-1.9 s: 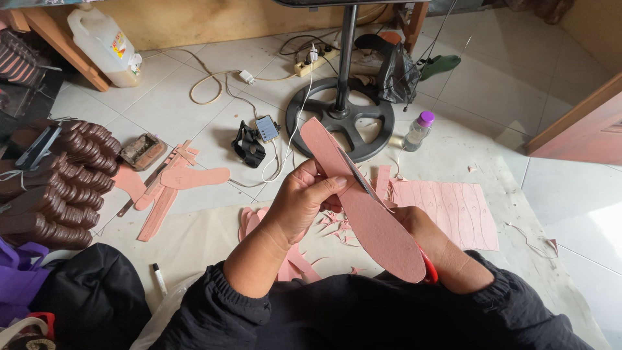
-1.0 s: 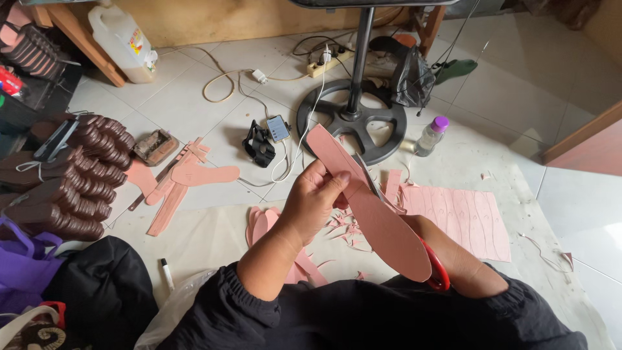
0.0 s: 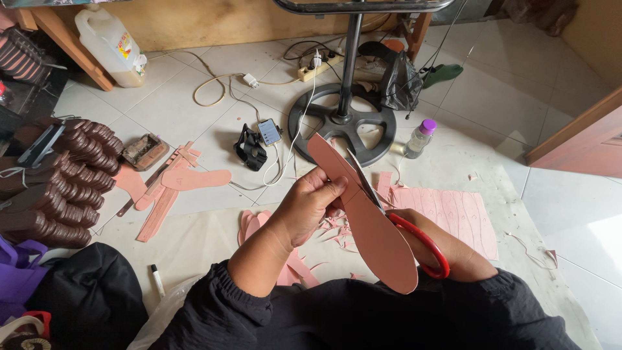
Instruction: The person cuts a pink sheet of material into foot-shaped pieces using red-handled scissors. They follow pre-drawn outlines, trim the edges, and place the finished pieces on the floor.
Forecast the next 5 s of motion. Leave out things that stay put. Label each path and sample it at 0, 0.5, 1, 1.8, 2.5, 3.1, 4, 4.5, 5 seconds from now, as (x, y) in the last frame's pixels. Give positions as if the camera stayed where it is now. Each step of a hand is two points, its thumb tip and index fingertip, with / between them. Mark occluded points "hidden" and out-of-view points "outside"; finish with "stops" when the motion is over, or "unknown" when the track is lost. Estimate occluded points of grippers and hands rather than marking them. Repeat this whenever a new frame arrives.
red-handled scissors: (386, 213) (401, 198) (396, 221) (381, 192) (382, 193) (380, 194) (383, 196) (385, 201) (387, 202)
pink foot-shaped cutout: (364, 214) (321, 171) (331, 182) (379, 213) (384, 218) (380, 215) (399, 234) (396, 236) (393, 231)
left hand: (342, 179)/(348, 184) (300, 149)/(302, 150) (319, 159)/(312, 160) (357, 181)/(363, 178) (358, 186)/(365, 180) (355, 183)/(359, 183) (357, 186)/(362, 184) (353, 183)/(358, 181) (352, 180)/(354, 182)
right hand: (382, 227)/(380, 238) (400, 218)/(411, 233) (400, 238)/(406, 249) (382, 232)/(375, 227) (386, 242)/(387, 240) (383, 237)/(386, 238) (390, 246)/(391, 244) (393, 242)/(390, 240) (387, 242)/(384, 234)

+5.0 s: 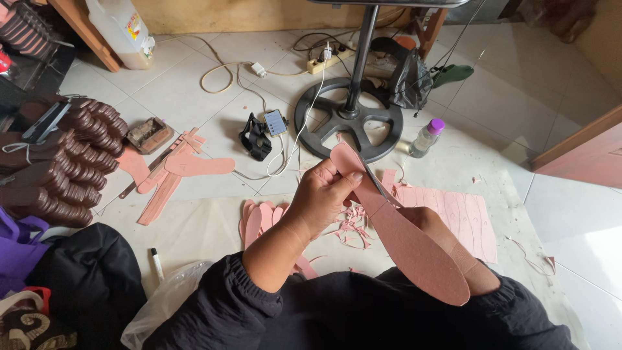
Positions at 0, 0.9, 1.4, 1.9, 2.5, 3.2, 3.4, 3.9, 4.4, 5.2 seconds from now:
pink foot-shaped cutout: (397, 227) (403, 240) (408, 255) (408, 251) (408, 262) (401, 256) (365, 249) (351, 259) (365, 262) (363, 263)
left hand: (358, 174)/(360, 176) (364, 181)/(370, 179) (374, 192)/(381, 191) (373, 187)/(379, 186) (381, 194)/(387, 197) (368, 187)/(376, 182) (355, 170)/(362, 178) (368, 183)/(382, 181) (371, 184)/(389, 180) (373, 183)/(391, 177)
right hand: (388, 238)/(385, 230) (382, 230)/(381, 226) (381, 228)/(380, 222) (383, 225)/(388, 232) (378, 219)/(376, 219) (385, 215)/(385, 220) (385, 218)/(388, 221) (380, 225)/(380, 228) stops

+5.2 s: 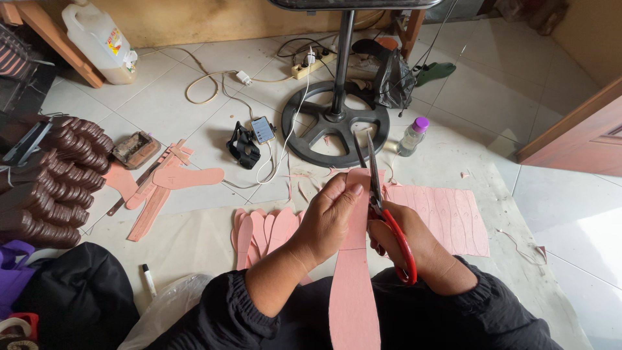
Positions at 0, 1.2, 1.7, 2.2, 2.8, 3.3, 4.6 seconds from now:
red-handled scissors: (377, 206) (380, 208) (382, 210) (381, 209) (393, 194) (433, 192) (532, 274)
pink foot-shaped cutout: (353, 266) (332, 271) (331, 272) (331, 269) (336, 258) (286, 189) (266, 234)
left hand: (358, 185)/(376, 178) (355, 198)/(372, 192) (357, 195)/(374, 194) (356, 193)/(373, 193) (343, 183)/(352, 183) (249, 165)/(244, 154) (343, 198)/(327, 188)
right hand: (373, 226)/(370, 230) (376, 233)/(379, 235) (378, 233)/(381, 234) (377, 232)/(382, 236) (384, 210)/(385, 222) (416, 204)/(413, 223) (575, 279)/(555, 288)

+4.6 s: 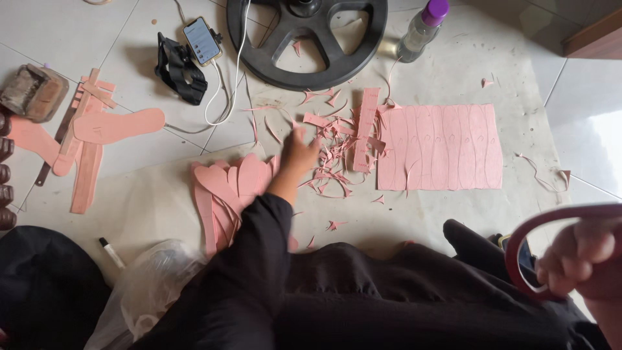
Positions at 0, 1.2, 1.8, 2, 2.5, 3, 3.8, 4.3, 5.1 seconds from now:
red-handled scissors: (564, 238) (547, 272) (545, 271) (546, 275) (558, 283) (592, 269) (432, 105) (472, 104) outside
pink offcut strip: (365, 129) (365, 129) (365, 129) (365, 129) (367, 121) (346, 129) outside (321, 84) (363, 149)
pile of pink scraps: (338, 156) (338, 156) (337, 145) (337, 149) (333, 143) stops
left hand: (325, 131)/(304, 118) (343, 207)/(293, 192) (367, 193)/(335, 163) (353, 266)/(369, 240) (364, 166)/(360, 159) (344, 160)/(334, 133) (309, 82)/(322, 35) (307, 131)/(315, 98) (391, 189)/(385, 177)
right hand: outside/(591, 258) (577, 242)/(554, 250) (562, 240)/(544, 248) (557, 245)/(539, 252) (569, 261)/(551, 268) (521, 257)/(517, 267) (405, 108)/(402, 136) (436, 112)/(436, 135) outside/(585, 220)

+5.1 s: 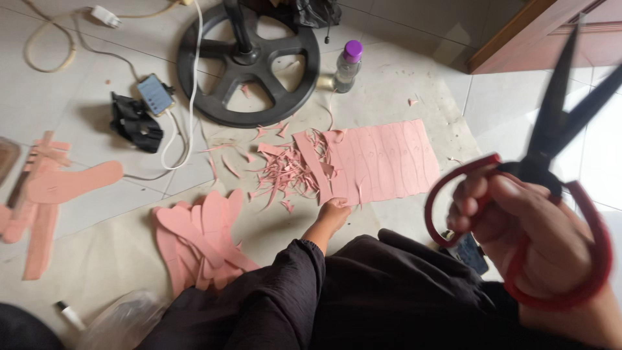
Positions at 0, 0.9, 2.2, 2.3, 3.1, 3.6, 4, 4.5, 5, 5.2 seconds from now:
red-handled scissors: (533, 175) (555, 203) (334, 108) (333, 104) (296, 150) (309, 165) (312, 166) (312, 167) (317, 165) (320, 165)
pink sheet with drawn outlines: (381, 162) (398, 159) outside outside outside outside (38, 5) (32, 9) outside outside
left hand: (354, 206)/(348, 196) (368, 201)/(368, 203) (174, 114)/(182, 105) (188, 120)/(198, 110) (186, 134)/(191, 115) (226, 147)/(258, 133) (233, 156)/(257, 141) (234, 156)/(261, 145) (230, 155)/(254, 139) (232, 156)/(256, 139)
right hand: (507, 182)/(476, 203) (572, 207)/(535, 233) (301, 111)/(300, 119) (292, 110)/(285, 112) (259, 172)/(273, 179) (276, 199)/(294, 183) (278, 200)/(296, 183) (297, 195)/(306, 191) (315, 197)/(317, 194) (317, 196)/(323, 195)

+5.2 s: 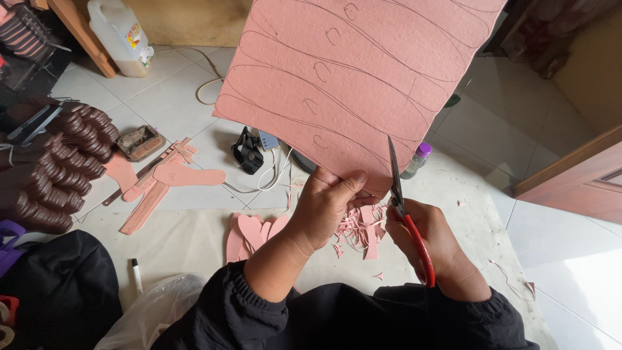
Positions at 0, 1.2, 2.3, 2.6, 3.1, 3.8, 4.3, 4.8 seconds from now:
red-handled scissors: (399, 206) (402, 210) (374, 216) (374, 218) (372, 221) (379, 217) stops
pink sheet with drawn outlines: (352, 70) (380, 72) (370, 85) (406, 86) (402, 84) (405, 78) (426, 84) (406, 87)
left hand: (362, 172)/(375, 169) (361, 175)/(372, 172) (323, 142)/(319, 136) (340, 152)/(340, 144) (335, 154)/(335, 156) (337, 152)/(339, 156) (348, 160)/(347, 156) (346, 157)/(345, 153)
right hand: (391, 227)/(393, 230) (393, 225)/(397, 234) (363, 233)/(366, 240) (362, 238)/(367, 251) (363, 241)/(367, 252) (365, 234)/(368, 246) (366, 237)/(367, 247) (365, 230)/(370, 247)

